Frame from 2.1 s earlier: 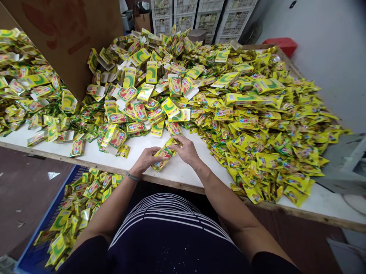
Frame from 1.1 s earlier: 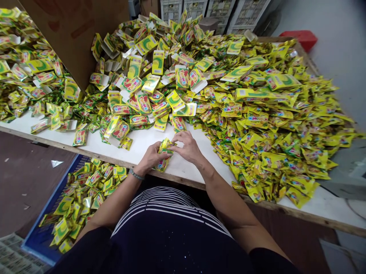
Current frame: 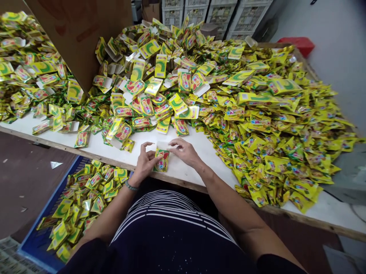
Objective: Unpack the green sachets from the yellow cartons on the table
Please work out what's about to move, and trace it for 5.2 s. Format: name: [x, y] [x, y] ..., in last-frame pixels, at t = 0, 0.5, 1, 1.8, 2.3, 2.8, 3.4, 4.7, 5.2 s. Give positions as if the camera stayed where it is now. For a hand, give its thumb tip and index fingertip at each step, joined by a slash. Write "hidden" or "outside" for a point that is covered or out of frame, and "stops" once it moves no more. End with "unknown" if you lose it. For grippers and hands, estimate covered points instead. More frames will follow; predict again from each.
small yellow sachet: [128, 145] [128, 145] [128, 145] [128, 145] [128, 145] [144, 145] [165, 144] hidden hidden
bunch of green and yellow sachets: hidden hidden hidden hidden hidden [188, 135] [183, 140] [180, 143] [179, 143]
left hand: [163, 157]/[153, 146] [163, 157]/[156, 149] [165, 158]/[161, 148] [164, 156]/[159, 148] [104, 164]/[100, 161] [131, 145]/[131, 144] [168, 142]/[166, 142] [167, 136]/[164, 130] [157, 128]/[159, 126]
right hand: [166, 150]/[165, 147] [164, 152]/[161, 152] [165, 149]/[165, 151] [162, 152]/[158, 154] [196, 125]/[192, 120] [190, 134]/[187, 131] [182, 139]/[184, 137] [177, 143]/[177, 142] [178, 142]/[177, 140]

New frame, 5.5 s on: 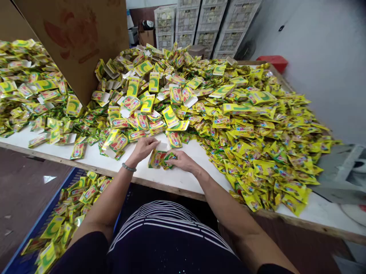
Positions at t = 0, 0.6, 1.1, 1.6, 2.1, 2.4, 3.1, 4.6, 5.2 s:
yellow carton: [157, 158] [163, 161] [167, 162] [166, 159] [163, 163] [162, 160] [163, 167] hidden hidden
bunch of green and yellow sachets: [169, 160] [178, 148] [176, 148] [173, 148] hidden hidden hidden hidden hidden
bunch of green and yellow sachets: hidden hidden hidden hidden hidden hidden hidden [174, 151] [192, 141]
left hand: [160, 141]/[156, 148] [169, 164]/[166, 158] [175, 165]/[170, 158] [174, 163]/[170, 157] [170, 156]/[167, 156] [165, 152]/[155, 144] [165, 156]/[158, 151] [121, 157]/[123, 154] [163, 157]/[165, 154]
right hand: [165, 161]/[165, 158] [174, 148]/[175, 146] [170, 147]/[173, 144] [173, 147]/[171, 152] [166, 153]/[166, 158] [168, 152]/[165, 151] [164, 155]/[163, 155] [176, 154]/[169, 148] [190, 141]/[191, 140]

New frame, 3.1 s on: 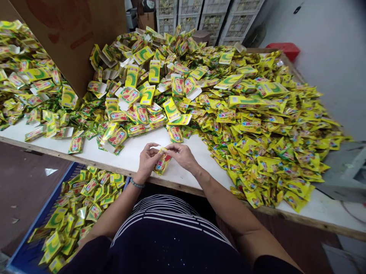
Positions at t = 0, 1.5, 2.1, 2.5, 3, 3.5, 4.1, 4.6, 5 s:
yellow carton: [174, 133] [174, 133] [174, 133] [167, 134] [168, 143] [169, 149] [169, 157] [167, 155] [167, 155]
small green sachet: hidden hidden [161, 150] [159, 157] hidden hidden hidden hidden hidden
bunch of green and yellow sachets: hidden [174, 146] [194, 135] [215, 124] [188, 137] [184, 143] [179, 148] [174, 145] [171, 144]
left hand: [165, 152]/[158, 146] [120, 152]/[121, 149] [163, 152]/[165, 149] [168, 141]/[162, 128] [162, 150]/[164, 137] [166, 156]/[166, 141] [173, 154]/[170, 149] [171, 151]/[168, 145] [170, 151]/[168, 144]
right hand: [164, 150]/[163, 150] [176, 149]/[169, 143] [191, 136]/[192, 135] [215, 127]/[210, 123] [184, 136]/[187, 134] [181, 143]/[181, 139] [178, 149]/[175, 146] [173, 143]/[174, 145] [173, 143]/[171, 144]

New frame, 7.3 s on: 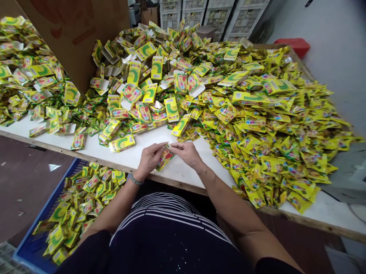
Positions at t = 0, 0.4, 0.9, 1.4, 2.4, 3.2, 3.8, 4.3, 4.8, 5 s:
yellow carton: [181, 125] [181, 125] [181, 125] [181, 125] [181, 125] [181, 125] [182, 123] [174, 139] [165, 155] [167, 159]
bunch of yellow and green sachets: hidden hidden hidden hidden [182, 140] [173, 143] [190, 134] [199, 129] [183, 137] [178, 142]
left hand: [166, 149]/[169, 144] [165, 151]/[167, 145] [163, 146]/[163, 143] [162, 145]/[161, 140] [164, 154]/[161, 145] [167, 141]/[168, 142] [181, 129]/[177, 128] unknown
right hand: [168, 149]/[167, 150] [170, 149]/[168, 149] [171, 148]/[164, 148] [162, 154]/[159, 145] [182, 143]/[185, 140] [174, 140]/[179, 142] [186, 132]/[187, 134] [196, 129]/[194, 128] [180, 137]/[180, 135] [176, 144]/[177, 141]

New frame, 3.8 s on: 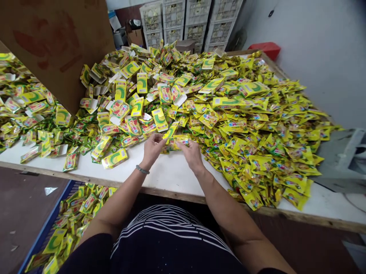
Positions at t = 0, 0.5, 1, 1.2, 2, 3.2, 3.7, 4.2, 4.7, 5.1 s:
yellow carton: [170, 132] [164, 149] [157, 167] [159, 171] [158, 176] [156, 177] [155, 176] [154, 177] stops
bunch of yellow and green sachets: [179, 142] [186, 137] [172, 147] [168, 152] [165, 156] [160, 157] [159, 158] [158, 161] [155, 165] hidden
right hand: [175, 141]/[176, 143] [183, 137]/[182, 136] [169, 147]/[169, 144] [166, 154]/[168, 151] [165, 162]/[164, 159] [159, 162]/[161, 163] [156, 162]/[157, 163] [156, 165]/[157, 166] [153, 168]/[153, 164] [152, 170]/[153, 168]

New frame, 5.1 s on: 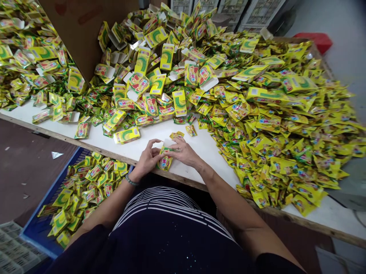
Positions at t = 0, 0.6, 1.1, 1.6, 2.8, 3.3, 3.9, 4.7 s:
small yellow sachet: [177, 136] [177, 136] [177, 136] [177, 136] [177, 136] [177, 136] [179, 140] [173, 129]
small green sachet: hidden hidden hidden hidden hidden [176, 121] [185, 130] hidden
left hand: [167, 154]/[161, 143] [166, 153]/[162, 146] [168, 153]/[162, 146] [170, 154]/[162, 146] [165, 150]/[163, 144] [123, 147]/[122, 146] [180, 137]/[174, 136] [180, 129]/[176, 123]
right hand: [165, 152]/[165, 150] [168, 149]/[169, 141] [168, 148]/[171, 149] [169, 148]/[167, 148] [172, 141]/[169, 143] [174, 125]/[172, 127] [183, 134]/[188, 128] unknown

